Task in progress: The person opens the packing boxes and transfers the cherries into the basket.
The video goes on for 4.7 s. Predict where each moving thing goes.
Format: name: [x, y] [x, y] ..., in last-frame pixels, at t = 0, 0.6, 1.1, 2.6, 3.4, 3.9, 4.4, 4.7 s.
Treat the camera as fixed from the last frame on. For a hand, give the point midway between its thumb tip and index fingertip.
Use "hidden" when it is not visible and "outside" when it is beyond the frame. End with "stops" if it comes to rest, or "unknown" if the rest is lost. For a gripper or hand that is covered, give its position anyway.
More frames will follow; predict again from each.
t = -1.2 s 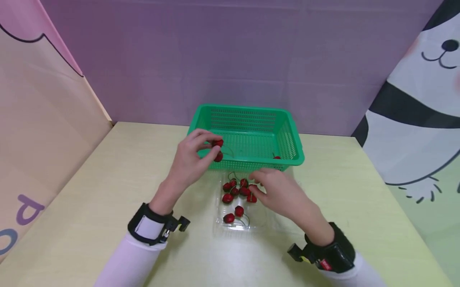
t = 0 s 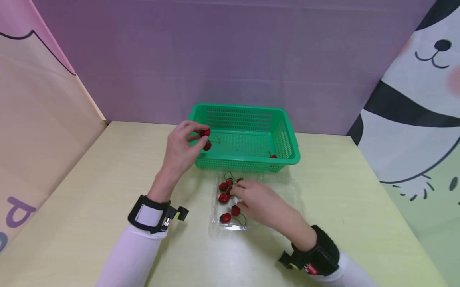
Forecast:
pair of red cherries: [206, 139] [208, 143] [207, 144] [211, 151] stops
pair of red cherries: [231, 214] [231, 214] [231, 214] [228, 212] [228, 209] [229, 205] [235, 198] [238, 193]
left hand: [209, 133] [211, 137] [210, 140] [210, 142] [212, 144] [215, 145] [217, 146] [218, 147]
right hand: [236, 201] [236, 206] [238, 209] [234, 213] [236, 210] [235, 206] [238, 197] [241, 193]

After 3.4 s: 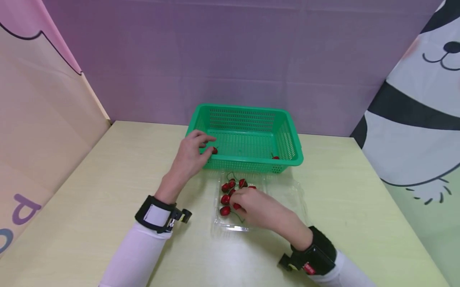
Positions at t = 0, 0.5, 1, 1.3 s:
pair of red cherries: [231, 209] [232, 205] [237, 198] [240, 194]
right hand: [238, 211] [237, 207] [241, 197] [243, 194]

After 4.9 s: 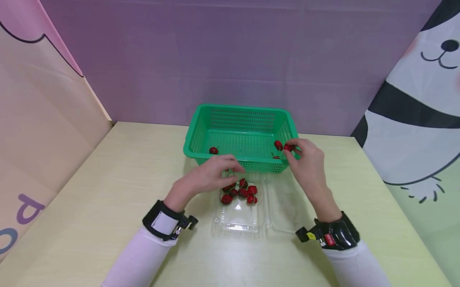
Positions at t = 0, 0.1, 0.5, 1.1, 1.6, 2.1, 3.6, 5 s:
pair of red cherries: [283, 146] [284, 147] [284, 148] [275, 151] stops
left hand: [242, 178] [242, 180] [241, 184] [241, 189] stops
right hand: [288, 147] [288, 148] [288, 149] [288, 150] [287, 151] [285, 152] [281, 153] [271, 166]

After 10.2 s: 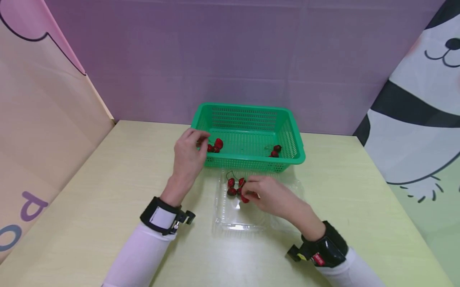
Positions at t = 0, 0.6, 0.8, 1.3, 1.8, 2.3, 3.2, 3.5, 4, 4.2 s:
pair of red cherries: [247, 198] [249, 199] [249, 198] [248, 192] [249, 189] [252, 187] [255, 183] [257, 179] [266, 165] [269, 160]
left hand: [209, 138] [208, 140] [207, 141] [208, 141] [209, 142] [210, 142] [212, 144] [215, 144] [231, 152] [235, 157]
right hand: [246, 198] [245, 195] [245, 193] [247, 188] [248, 184] [250, 181] [254, 175] [257, 172] [271, 157] [274, 153]

